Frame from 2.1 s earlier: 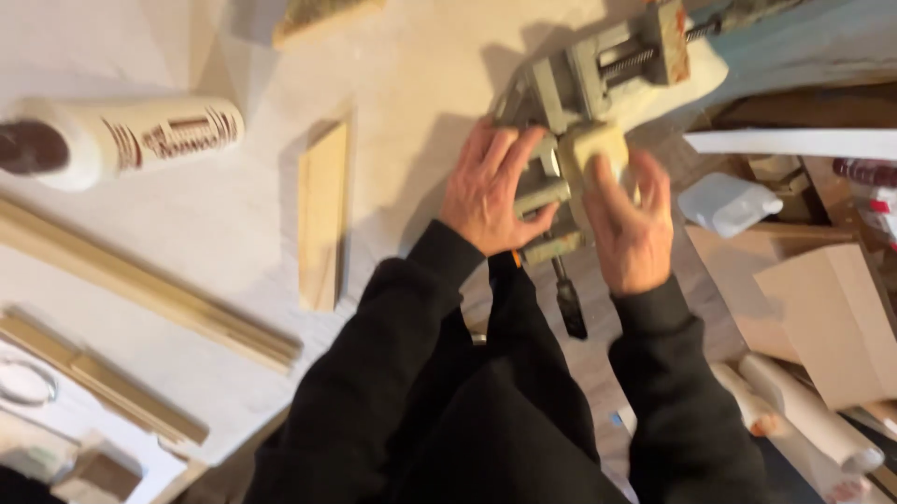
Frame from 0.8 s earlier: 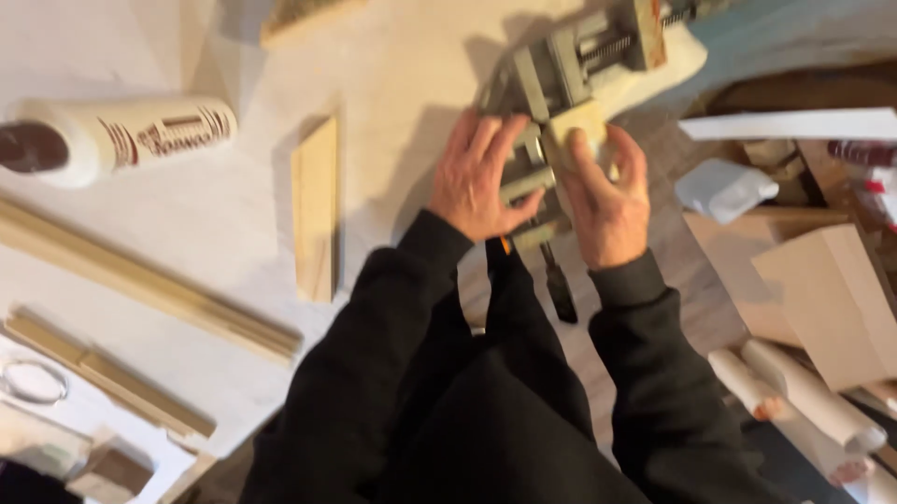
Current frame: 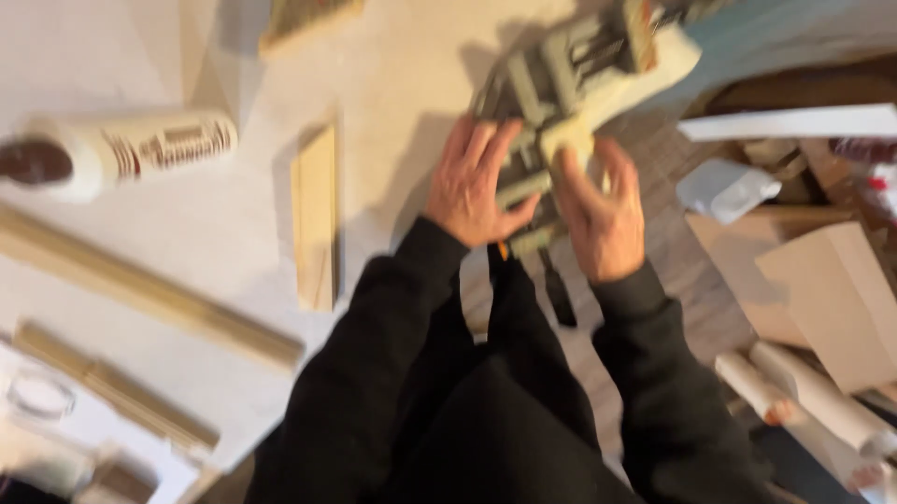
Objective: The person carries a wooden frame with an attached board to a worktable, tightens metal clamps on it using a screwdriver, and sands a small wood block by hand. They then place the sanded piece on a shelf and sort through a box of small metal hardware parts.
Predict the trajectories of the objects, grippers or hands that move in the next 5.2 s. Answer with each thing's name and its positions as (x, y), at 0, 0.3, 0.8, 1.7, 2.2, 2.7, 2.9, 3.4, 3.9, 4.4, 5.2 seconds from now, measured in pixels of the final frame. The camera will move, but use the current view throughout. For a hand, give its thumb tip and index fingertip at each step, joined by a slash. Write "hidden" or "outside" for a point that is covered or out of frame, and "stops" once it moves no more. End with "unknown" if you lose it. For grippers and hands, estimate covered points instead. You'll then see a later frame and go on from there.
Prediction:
yellow sanding block: (572, 157) (580, 149) (580, 157) (571, 148) (571, 147) (573, 144) (584, 137) (581, 140) (583, 134) (584, 137) (572, 139)
right hand: (558, 186)/(558, 153) (573, 184)/(576, 150) (570, 192)/(574, 157) (558, 182)/(560, 145) (560, 180)/(561, 147) (562, 176)/(562, 142) (567, 169)/(574, 133) (567, 173)/(572, 139) (569, 170)/(575, 134) (572, 172)/(576, 138) (557, 174)/(562, 138)

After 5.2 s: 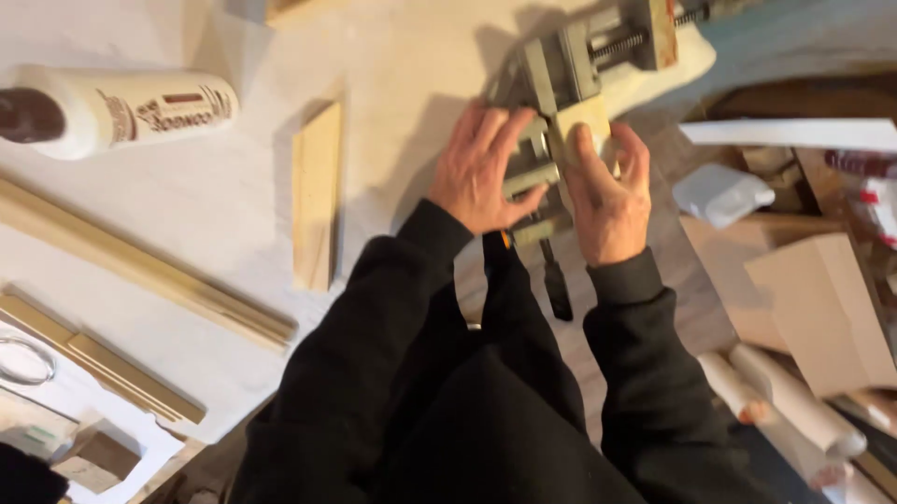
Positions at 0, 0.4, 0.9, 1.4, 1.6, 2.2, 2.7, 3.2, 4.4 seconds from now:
yellow sanding block: (586, 134) (582, 155) (585, 155) (584, 153) (591, 133) (583, 149) (583, 152) (582, 138) (585, 134)
right hand: (567, 170)/(576, 133) (566, 196)/(576, 161) (570, 200)/(579, 163) (573, 186)/(573, 152) (576, 165)/(583, 127) (572, 182)/(573, 150) (573, 184)/(571, 152) (567, 170)/(573, 136) (569, 163)/(572, 125)

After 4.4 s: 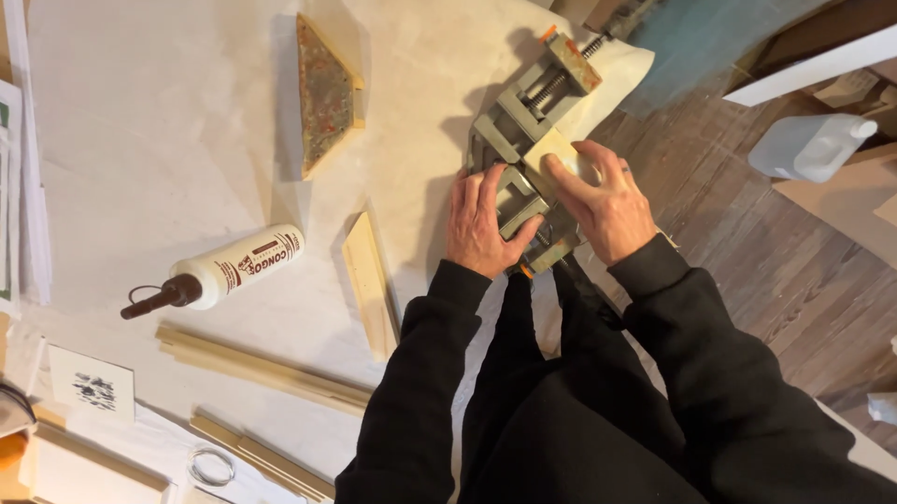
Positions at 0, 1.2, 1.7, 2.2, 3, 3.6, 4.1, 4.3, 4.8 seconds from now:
metal corner clamp: (519, 157) (519, 157) (519, 157) (519, 157) (519, 157) (517, 161) (544, 166) (612, 204) (666, 231)
yellow sanding block: (561, 162) (557, 172) (557, 166) (562, 158) (552, 167) (627, 290) (642, 336) (687, 415) (753, 399)
left hand: (543, 217)/(506, 166) (544, 218)/(507, 166) (545, 218)/(508, 166) (546, 217)/(507, 165) (540, 217)/(503, 165) (505, 193)/(503, 165) (541, 214)/(520, 192) (595, 271)/(571, 243) (623, 310)/(595, 279)
right hand: (558, 190)/(546, 160) (558, 204)/(546, 175) (558, 197)/(549, 170) (561, 188)/(552, 160) (550, 195)/(540, 166) (593, 318)/(598, 264) (624, 372)/(623, 320) (662, 448)/(662, 373) (708, 443)/(711, 366)

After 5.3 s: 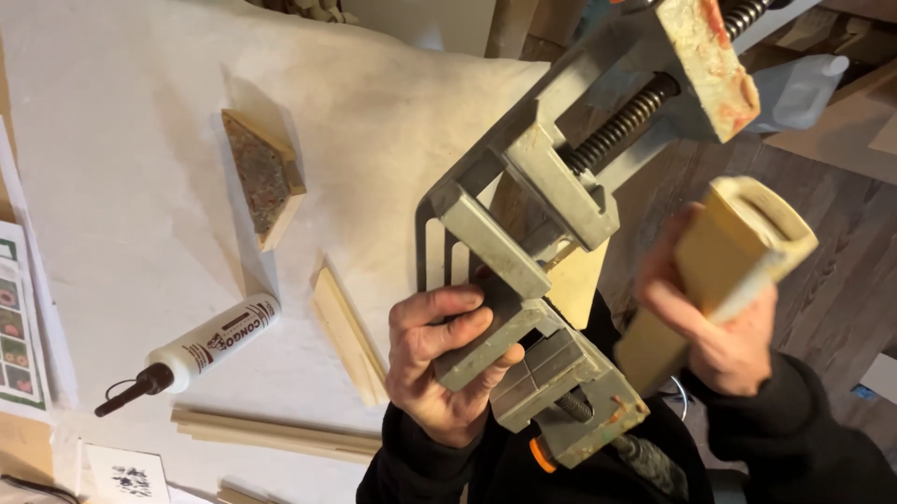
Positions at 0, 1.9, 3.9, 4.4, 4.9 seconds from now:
yellow sanding block: (715, 273) (860, 343) outside stops
right hand: (658, 304)/(695, 218) outside unknown

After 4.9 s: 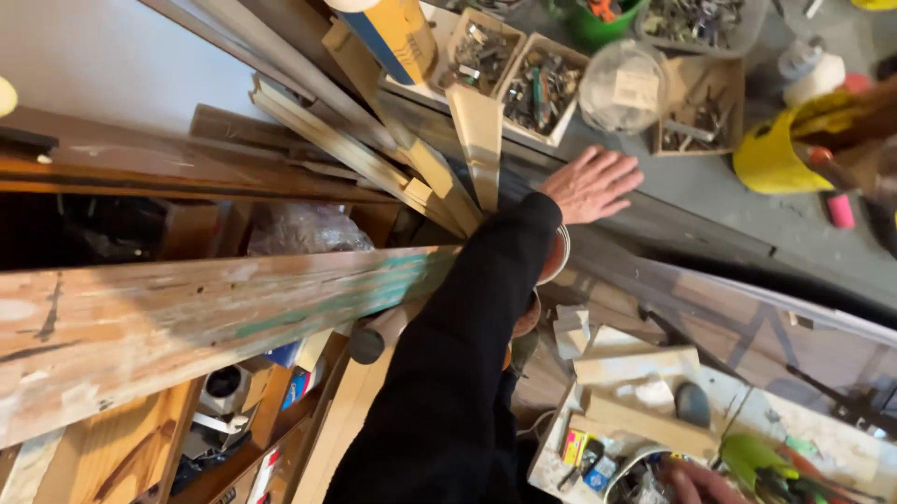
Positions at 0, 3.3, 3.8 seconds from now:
small wooden box of metal hardware: (541, 90) outside outside
left hand: (628, 196)/(637, 167) (654, 501)/(653, 484) outside
right hand: (680, 473)/(674, 468) outside outside

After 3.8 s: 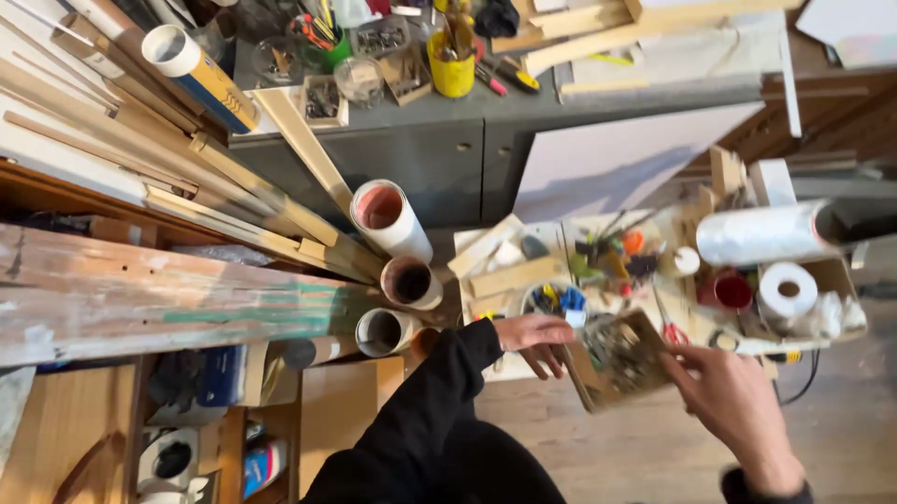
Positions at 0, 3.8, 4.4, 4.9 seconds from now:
small wooden box of metal hardware: (618, 360) hidden hidden outside
right hand: (669, 361)/(673, 364) outside outside outside

